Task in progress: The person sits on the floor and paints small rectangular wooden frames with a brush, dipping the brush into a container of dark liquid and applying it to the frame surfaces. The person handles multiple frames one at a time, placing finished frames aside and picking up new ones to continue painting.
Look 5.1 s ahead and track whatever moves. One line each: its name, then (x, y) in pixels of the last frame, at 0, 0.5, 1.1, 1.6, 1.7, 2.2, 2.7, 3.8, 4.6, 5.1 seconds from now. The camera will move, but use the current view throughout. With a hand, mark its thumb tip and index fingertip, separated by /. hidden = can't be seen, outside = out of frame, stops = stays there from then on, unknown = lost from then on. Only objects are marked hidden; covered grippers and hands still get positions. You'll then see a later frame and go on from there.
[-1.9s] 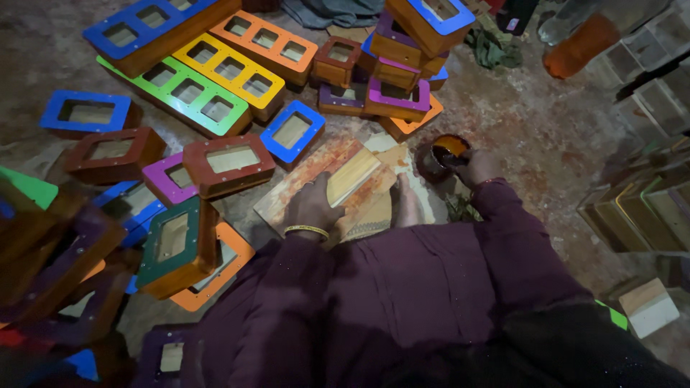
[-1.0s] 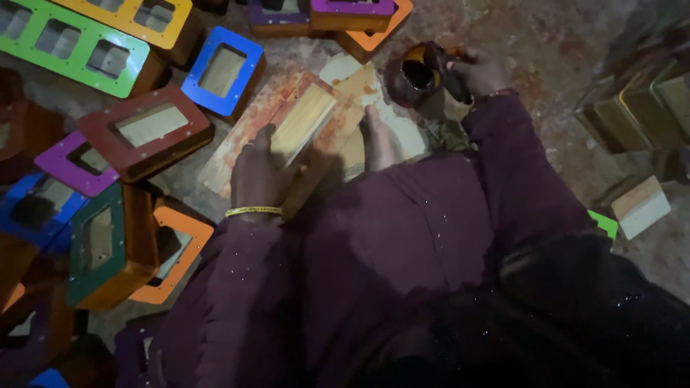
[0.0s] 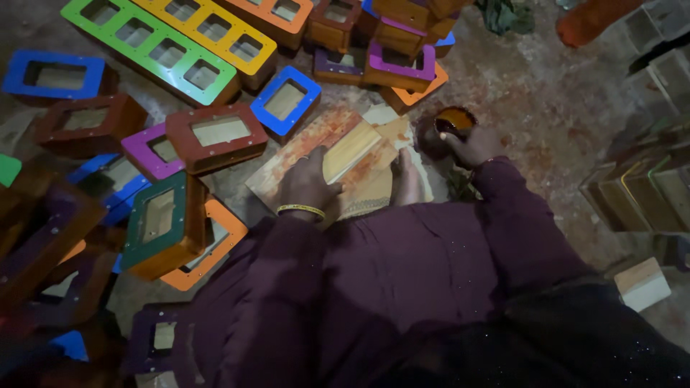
dark stain-soaked rag brush: (450, 131) (448, 132) (453, 133) (458, 132) (460, 132) (463, 126) (464, 132) (358, 163) (368, 137) (376, 130)
left hand: (340, 188)/(324, 153) (340, 185)/(325, 149) (341, 185)/(325, 148) (342, 186)/(324, 147) (342, 186)/(325, 147) (342, 186)/(324, 147) (335, 190)/(319, 151) (298, 158)/(268, 129) (298, 153)/(270, 127) (312, 153)/(282, 121)
right hand: (444, 136)/(458, 139) (441, 145)/(458, 139) (452, 146)/(458, 122) (453, 135)/(465, 134) (455, 135)/(464, 134) (463, 134)/(465, 123) (467, 130)/(467, 112) (371, 186)/(356, 155) (382, 149)/(367, 133) (390, 132)/(379, 117)

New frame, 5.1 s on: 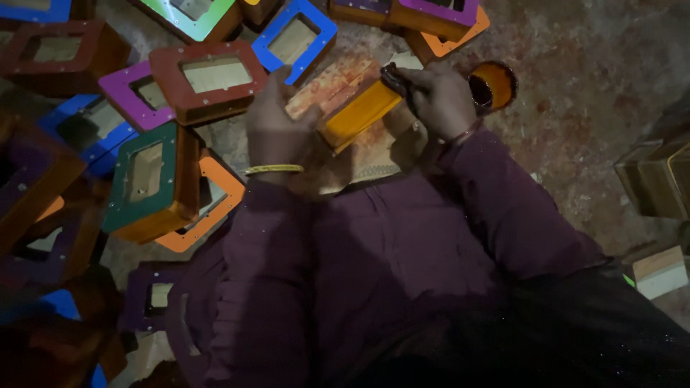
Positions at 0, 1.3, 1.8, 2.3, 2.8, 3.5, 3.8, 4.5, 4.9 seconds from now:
wooden box frame with orange face: (359, 114) (367, 102) (366, 91) (364, 92) (372, 108) (366, 104) (354, 107) (337, 121) (344, 109)
dark stain-soaked rag brush: (397, 83) (390, 89) (395, 98) (409, 99) (408, 106) (419, 116) (382, 94) (390, 107) (397, 141)
left hand: (321, 107)/(287, 66) (362, 125)/(348, 70) (355, 122)/(332, 66) (358, 123)/(329, 54) (382, 126)/(361, 82) (353, 129)/(331, 68) (351, 125)/(335, 67) (323, 162)/(308, 78) (347, 127)/(332, 70)
right hand: (413, 87)/(402, 68) (419, 114)/(404, 81) (408, 126)/(399, 89) (416, 100)/(405, 77) (424, 117)/(409, 91) (425, 103)/(415, 85) (410, 115)/(395, 89) (398, 108)/(391, 86) (414, 132)/(395, 111)

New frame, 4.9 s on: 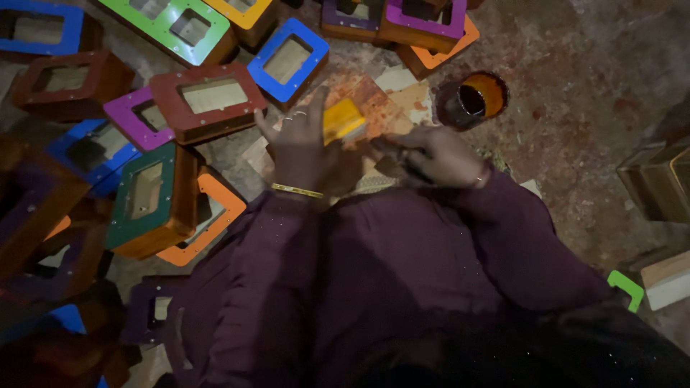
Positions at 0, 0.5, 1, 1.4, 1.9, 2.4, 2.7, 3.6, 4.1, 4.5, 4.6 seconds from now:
wooden box frame with orange face: (336, 123) (354, 112) (359, 116) (350, 109) (347, 111) (353, 98) (337, 94) (150, 141) (123, 186) stops
dark stain-soaked rag brush: (390, 152) (406, 114) (407, 106) (402, 116) (401, 109) (430, 99) (410, 109) (415, 124) (429, 114) (582, 168) (642, 255)
left hand: (341, 140)/(322, 87) (346, 139)/(321, 91) (341, 140)/(333, 101) (336, 139)/(320, 99) (326, 133)/(316, 97) (335, 135)/(318, 92) (325, 134)/(301, 82) (167, 173)/(115, 142) (266, 165)/(262, 144) (268, 176)/(259, 159) (248, 176)/(237, 159)
right hand: (407, 142)/(388, 123) (413, 119)/(403, 90) (417, 114)/(404, 87) (414, 120)/(405, 96) (412, 113)/(402, 93) (445, 101)/(440, 64) (421, 121)/(413, 87) (421, 120)/(416, 105) (439, 108)/(437, 90) (594, 172)/(596, 151) (656, 259)/(661, 241)

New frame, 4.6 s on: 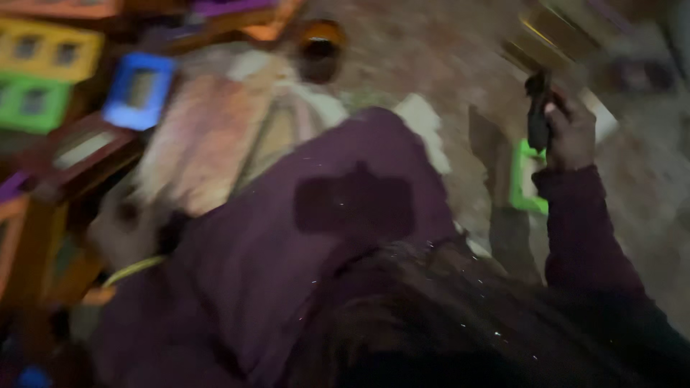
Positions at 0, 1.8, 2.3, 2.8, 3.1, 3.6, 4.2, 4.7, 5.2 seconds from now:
wooden box frame with green face: (530, 178) (479, 212) (492, 196) (314, 84) (207, 117) (218, 127) (231, 101) stops
dark stain-soaked rag brush: (538, 110) (636, 81) (582, 127) (538, 98) (387, 47) (217, 91) (259, 59) (250, 69) (250, 63)
left hand: (146, 197)/(131, 188) (461, 234)/(480, 231) (488, 228)/(522, 213) (326, 130)/(283, 83) (234, 149)/(166, 126) (218, 167)/(169, 147) (220, 140)/(189, 123) (211, 138)/(184, 114) (213, 134)/(182, 110)
right hand: (549, 108)/(548, 89) (652, 65)/(656, 42) (595, 117)/(598, 106) (551, 94)/(544, 75) (400, 34)/(382, 23) (220, 100)/(208, 77) (261, 64)/(244, 48) (258, 75)/(239, 61) (254, 72)/(234, 49)

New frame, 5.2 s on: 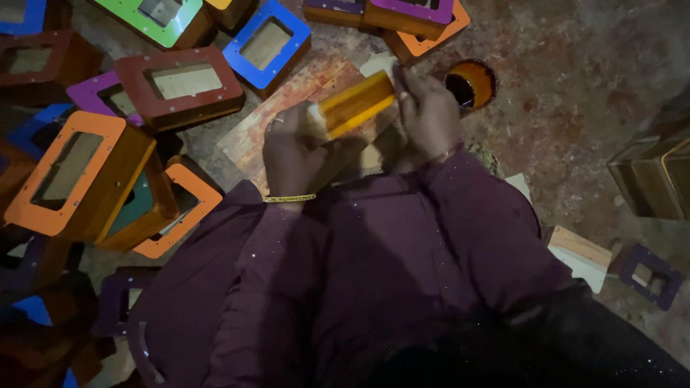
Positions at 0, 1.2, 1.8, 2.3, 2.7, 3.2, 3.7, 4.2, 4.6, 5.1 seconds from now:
wooden box frame with green face: (354, 105) (324, 119) (338, 110) (344, 116) (344, 116) (333, 115) (312, 134) (327, 109) (329, 108) (320, 110)
dark stain-soaked rag brush: (400, 85) (371, 144) (394, 100) (389, 104) (389, 112) (385, 108) (355, 150) (474, 78) (454, 87) (490, 92)
left hand: (327, 138)/(311, 102) (340, 135)/(308, 83) (336, 143)/(296, 78) (326, 143)/(306, 86) (322, 145)/(306, 86) (324, 146)/(290, 75) (335, 159)/(305, 85) (320, 139)/(297, 91) (311, 143)/(288, 99) (307, 145)/(281, 105)
right hand: (399, 95)/(392, 64) (382, 138)/(367, 116) (396, 109)/(389, 81) (401, 117)/(386, 86) (399, 112)/(389, 86) (391, 110)/(386, 87) (369, 158)/(351, 137) (478, 84)/(489, 58) (456, 86)/(460, 80) (490, 81)/(491, 79)

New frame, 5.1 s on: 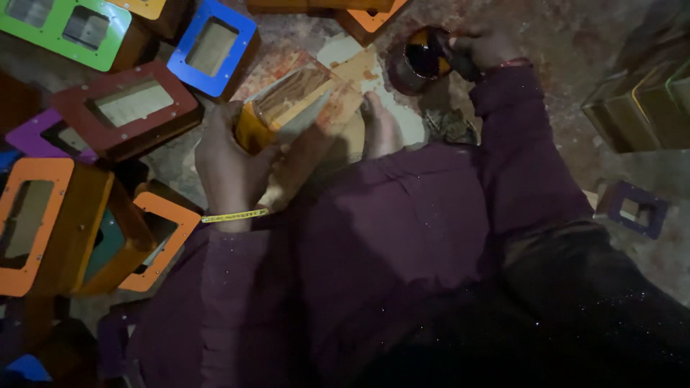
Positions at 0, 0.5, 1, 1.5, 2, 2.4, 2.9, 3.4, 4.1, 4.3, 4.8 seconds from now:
wooden box frame with green face: (284, 106) (284, 107) (285, 105) (285, 106) (284, 107) (287, 108) (285, 108) (299, 110) (284, 116) stops
dark stain-soaked rag brush: (455, 54) (468, 46) (468, 40) (440, 42) (455, 59) (470, 42) (438, 48) (445, 47) (285, 141) (345, 72) (302, 104)
left hand: (278, 144)/(242, 108) (284, 142)/(245, 107) (285, 141)/(246, 105) (286, 140)/(245, 104) (285, 133)/(248, 102) (288, 135)/(248, 102) (282, 135)/(245, 106) (275, 140)/(259, 121) (229, 107)/(197, 90) stops
right hand: (453, 42)/(454, 39) (479, 27)/(468, 29) (471, 28)/(464, 26) (442, 52)/(442, 34) (450, 38)/(447, 33) (488, 23)/(474, 14) (445, 51)/(446, 36) (448, 45)/(451, 29) (312, 163)/(281, 141) (364, 82)/(337, 68) (318, 131)/(294, 108)

